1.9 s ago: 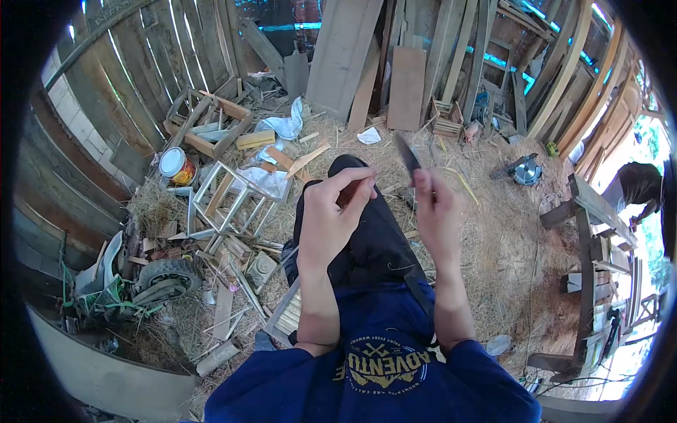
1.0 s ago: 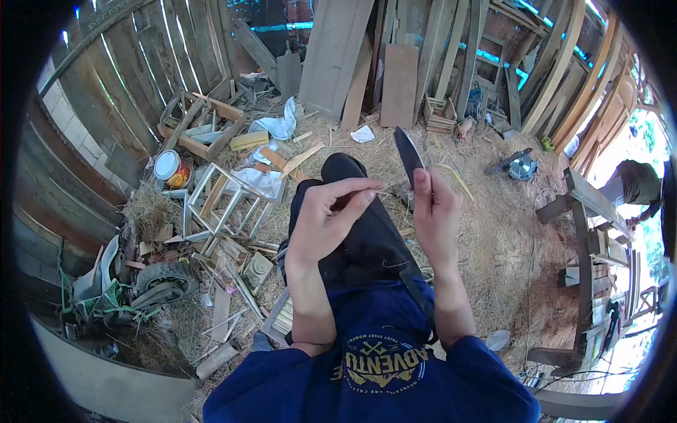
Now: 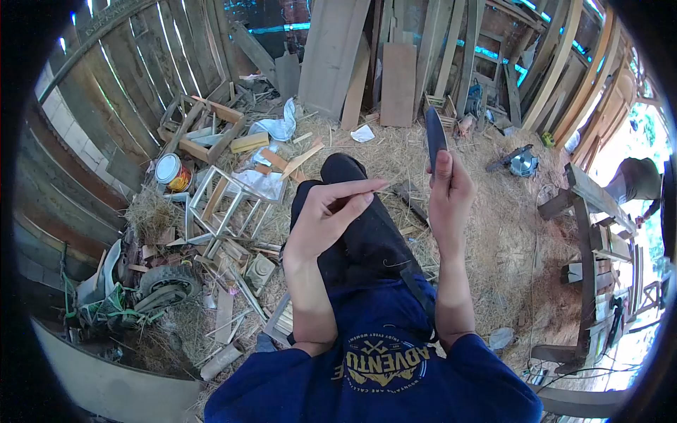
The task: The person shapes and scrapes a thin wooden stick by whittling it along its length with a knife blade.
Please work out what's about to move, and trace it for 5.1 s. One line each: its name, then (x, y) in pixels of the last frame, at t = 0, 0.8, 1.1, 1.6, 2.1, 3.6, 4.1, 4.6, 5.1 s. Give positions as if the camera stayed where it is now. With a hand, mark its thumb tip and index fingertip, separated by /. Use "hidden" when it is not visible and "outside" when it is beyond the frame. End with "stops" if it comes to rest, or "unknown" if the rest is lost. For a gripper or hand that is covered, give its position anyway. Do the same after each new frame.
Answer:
knife with steel blade: (437, 146) (438, 145) (425, 145) (426, 147) (421, 150) (418, 154) (401, 156) (329, 160) (224, 187)
thin wooden stick: (392, 183) (392, 181) (388, 180) (392, 183) (391, 183) (383, 173) (381, 174) (321, 176) (228, 208)
left hand: (367, 197)/(379, 181) (364, 201)/(376, 185) (363, 200)/(375, 183) (365, 200)/(377, 185) (367, 200)/(379, 182) (370, 189)/(377, 175) (368, 188)/(373, 175) (313, 194)/(316, 182) (228, 225)/(224, 212)
right hand: (434, 155)/(429, 170) (438, 154)/(428, 174) (431, 152)/(423, 172) (430, 155)/(423, 175) (428, 155)/(419, 176) (419, 162)/(413, 180) (407, 162)/(406, 179) (334, 161)/(336, 174) (227, 186)/(234, 200)

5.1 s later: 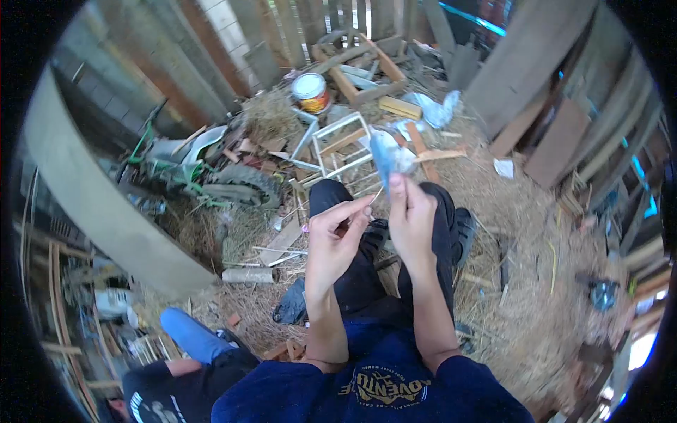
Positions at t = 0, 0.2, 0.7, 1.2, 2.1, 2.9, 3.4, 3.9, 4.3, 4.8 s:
knife with steel blade: (388, 171) (342, 164) (290, 172) (313, 201) (305, 201) (337, 189) (340, 194) (322, 208) (307, 201) (305, 200)
thin wooden stick: (378, 195) (337, 193) (286, 201) (309, 217) (301, 212) (322, 207) (327, 208) (317, 219) (302, 215) (298, 214)
left hand: (368, 212)/(372, 195) (326, 216)/(328, 200) (278, 227)/(277, 211) (303, 233)/(304, 217) (299, 223)/(301, 209) (311, 228)/(315, 222) (317, 229)/(320, 222) (309, 228)/(312, 223) (296, 227)/(299, 222) (292, 226)/(295, 221)
right hand: (394, 177)/(389, 189) (342, 172)/(342, 184) (293, 176)/(302, 191) (316, 207)/(326, 219) (310, 204)/(320, 212) (340, 196)/(346, 206) (343, 200)/(353, 216) (326, 214)/(339, 224) (313, 206)/(324, 216) (308, 205)/(321, 216)

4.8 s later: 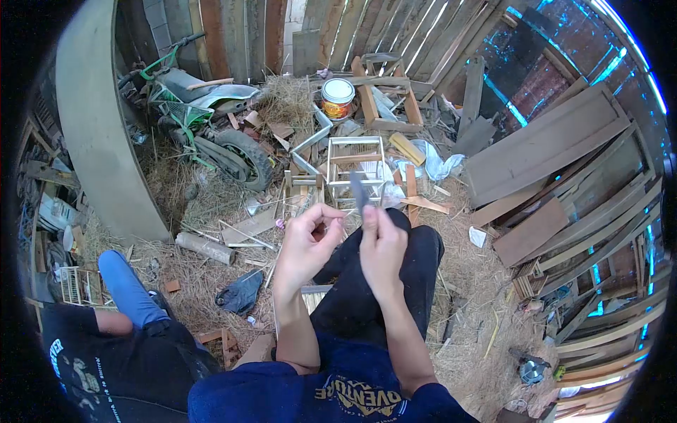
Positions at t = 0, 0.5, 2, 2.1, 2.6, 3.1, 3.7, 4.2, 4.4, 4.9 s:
knife with steel blade: (362, 202) (384, 197) (403, 202) (387, 211) (415, 202) (395, 219) (405, 216) (421, 209) (409, 213) (389, 216)
thin wooden stick: (350, 213) (368, 210) (386, 216) (377, 219) (393, 218) (382, 221) (395, 229) (404, 224) (396, 224) (403, 214)
left hand: (340, 222)/(343, 218) (354, 223)/(356, 221) (371, 229)/(376, 225) (369, 226)/(374, 221) (374, 234)/(377, 229) (386, 228)/(377, 219) (393, 231)/(383, 225) (390, 236)/(380, 230) (385, 233)/(376, 227) (378, 234)/(368, 226)
right hand: (367, 209)/(367, 223) (387, 206)/(382, 217) (406, 210)/(397, 222) (393, 217)/(387, 227) (419, 209)/(409, 220) (401, 225)/(397, 239) (415, 221)/(407, 231) (422, 217)/(413, 230) (415, 220)/(407, 234) (397, 222)/(389, 235)

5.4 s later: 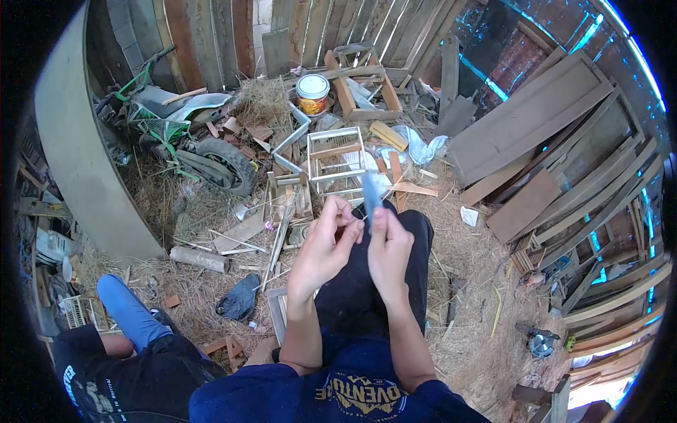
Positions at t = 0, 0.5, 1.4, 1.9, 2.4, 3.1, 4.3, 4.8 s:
knife with steel blade: (373, 205) (381, 202) (369, 217) (400, 201) (388, 203) (411, 192) (399, 201) (409, 197)
thin wooden stick: (366, 218) (373, 217) (387, 209) (380, 212) (375, 208) (384, 211) stops
left hand: (359, 225)/(347, 217) (365, 226)/(354, 220) (362, 227)/(351, 220) (366, 227)/(367, 212) (362, 224)/(366, 215) (361, 225)/(367, 216) (369, 227)/(374, 220) (362, 230)/(368, 223)
right hand: (379, 208)/(374, 222) (386, 208)/(380, 224) (375, 224)/(377, 240) (402, 208)/(397, 222) (393, 210)/(392, 222) (411, 199)/(405, 211) (404, 208)/(400, 222) (414, 204)/(412, 218)

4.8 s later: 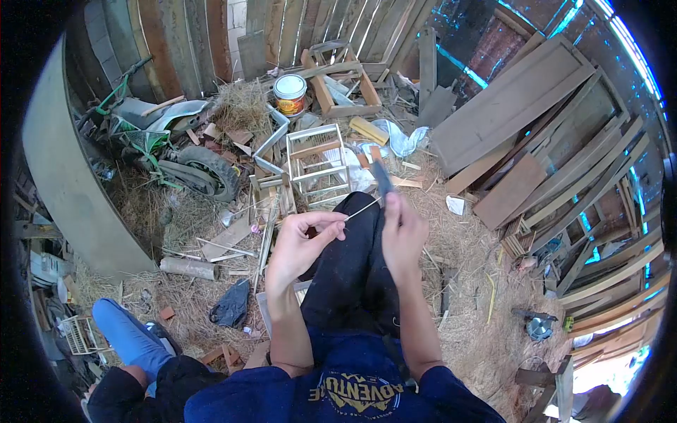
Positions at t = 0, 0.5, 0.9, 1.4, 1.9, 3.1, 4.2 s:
knife with steel blade: (386, 189) (399, 189) (380, 198) (381, 218) (414, 215) (440, 218) (447, 222)
thin wooden stick: (363, 209) (366, 210) (358, 216) (375, 229) (385, 228) (377, 234) (381, 230)
left hand: (340, 226)/(346, 218) (336, 229)/(340, 221) (337, 231)/(341, 223) (370, 236)/(374, 230) (366, 237)/(371, 225) (348, 239)/(364, 226) (354, 241)/(371, 229)
right hand: (391, 196)/(391, 210) (399, 197)/(399, 199) (381, 206)/(372, 206) (380, 227)/(376, 226) (415, 223)/(411, 220) (429, 228)/(438, 218) (436, 225)/(441, 221)

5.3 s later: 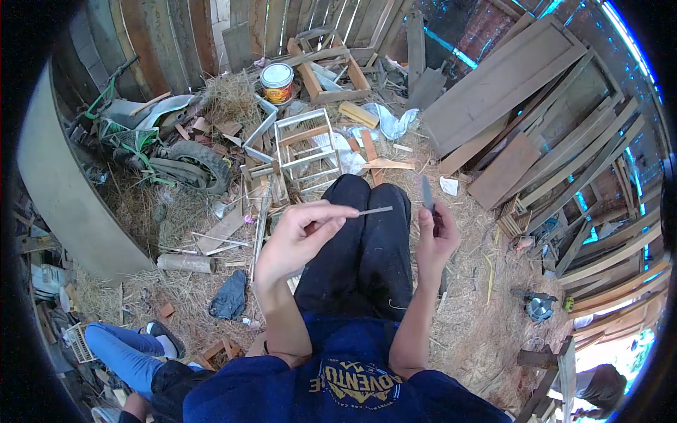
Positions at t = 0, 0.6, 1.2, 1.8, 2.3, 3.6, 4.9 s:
knife with steel blade: (428, 203) (399, 206) (377, 209) (385, 213) (369, 211) (351, 197) (381, 195)
thin wooden stick: (366, 213) (370, 213) (352, 205) (358, 194) (334, 209) (326, 217) (412, 147)
left hand: (341, 223)/(353, 211) (340, 223)/(356, 215) (339, 203)/(342, 194) (361, 193)/(365, 183) (320, 176)/(330, 169) (333, 204)/(345, 183) (350, 208)/(360, 194)
right hand: (419, 211)/(427, 205) (389, 215)/(404, 206) (367, 215)/(368, 219) (371, 207)/(361, 217) (360, 207)/(349, 211) (334, 211)/(354, 186) (363, 205)/(388, 187)

